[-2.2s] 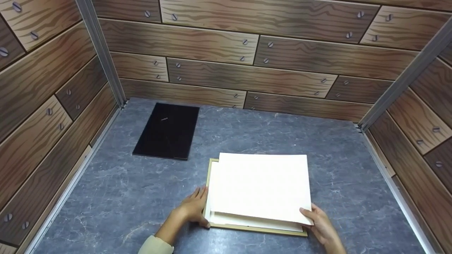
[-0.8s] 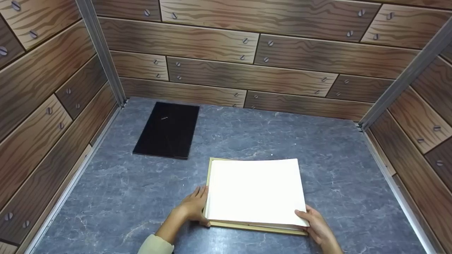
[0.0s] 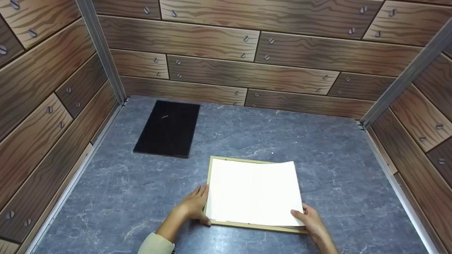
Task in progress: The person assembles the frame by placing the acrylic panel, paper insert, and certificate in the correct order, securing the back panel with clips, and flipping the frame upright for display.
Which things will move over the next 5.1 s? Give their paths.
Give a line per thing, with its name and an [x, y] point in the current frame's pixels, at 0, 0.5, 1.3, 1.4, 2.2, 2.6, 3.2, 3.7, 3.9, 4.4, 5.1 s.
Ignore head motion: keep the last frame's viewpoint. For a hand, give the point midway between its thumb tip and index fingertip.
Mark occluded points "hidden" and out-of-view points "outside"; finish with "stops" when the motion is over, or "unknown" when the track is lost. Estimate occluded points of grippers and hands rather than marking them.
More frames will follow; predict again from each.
white paper sheet: [254, 193] [254, 193] [257, 189] [257, 188] [249, 178] [257, 176] stops
light wooden picture frame: [254, 193] [254, 193] [254, 193] [254, 192] [250, 180] stops
right hand: [298, 208] [302, 207] [299, 218] [298, 216] [294, 203] stops

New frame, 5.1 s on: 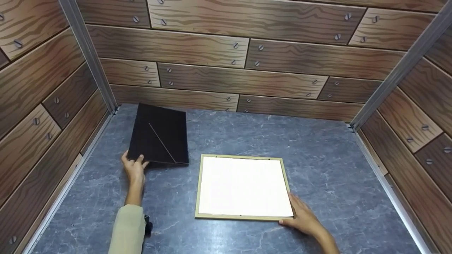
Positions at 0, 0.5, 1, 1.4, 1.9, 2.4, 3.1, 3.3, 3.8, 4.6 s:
black back panel with stand: [160, 135] [163, 138] [176, 135] [192, 140] [213, 153] [228, 162] [240, 161] [238, 161] [238, 167] [243, 178]
left hand: [146, 155] [146, 155] [154, 153] [166, 158] [184, 166] [193, 171] [230, 192] [229, 193] [217, 194] [212, 191]

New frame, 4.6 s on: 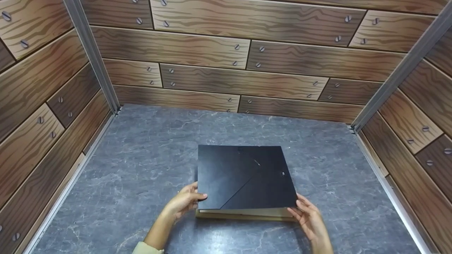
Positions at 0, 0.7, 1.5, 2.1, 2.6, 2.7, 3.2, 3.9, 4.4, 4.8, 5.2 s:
black back panel with stand: [244, 177] [245, 184] stops
left hand: [212, 191] [210, 196] [212, 195] [211, 194] [215, 200] [214, 200] [212, 202] [214, 205] [219, 206] stops
right hand: [299, 198] [300, 205] [299, 207] [298, 206] [292, 206] [291, 207] [291, 208] [291, 209] [287, 209] [285, 211] [285, 212]

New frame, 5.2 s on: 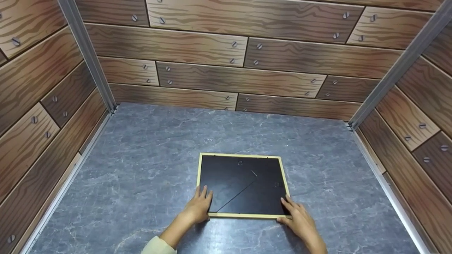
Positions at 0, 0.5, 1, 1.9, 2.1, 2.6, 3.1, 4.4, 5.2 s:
light wooden picture frame: [242, 186] [242, 185] [241, 177] [241, 173] stops
black back panel with stand: [242, 185] [242, 185] [241, 176] [241, 172] stops
left hand: [217, 207] [218, 206] [218, 197] [218, 191] [218, 192] [218, 191] [218, 192] [218, 192] [221, 194]
right hand: [284, 210] [283, 209] [282, 199] [260, 192] [250, 191] [246, 189] [246, 189] [283, 185] [282, 185]

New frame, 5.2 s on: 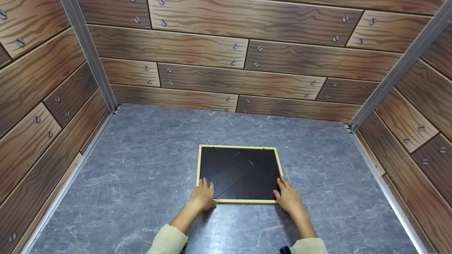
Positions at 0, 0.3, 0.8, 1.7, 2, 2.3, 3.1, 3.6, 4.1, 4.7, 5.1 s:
left hand: [221, 195] [221, 191] [217, 181] [230, 182] [259, 206] [264, 210] [247, 198] [245, 207] [242, 211] [229, 198] [248, 208]
right hand: [282, 186] [281, 190] [280, 194] [277, 193] [282, 183] [281, 184] [277, 198] [274, 209] [266, 211] [259, 208] [269, 186]

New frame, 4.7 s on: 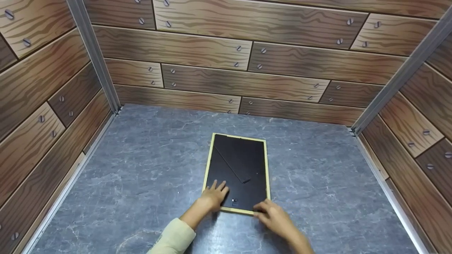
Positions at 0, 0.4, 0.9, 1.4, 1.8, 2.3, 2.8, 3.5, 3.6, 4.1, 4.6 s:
left hand: [231, 200] [250, 211] [247, 209] [241, 202] [239, 205] [235, 208] [226, 206] [220, 196] stops
right hand: [261, 210] [271, 188] [268, 197] [260, 204] [255, 207] [249, 207] [277, 191] [279, 200] [279, 200] [279, 195] [278, 193]

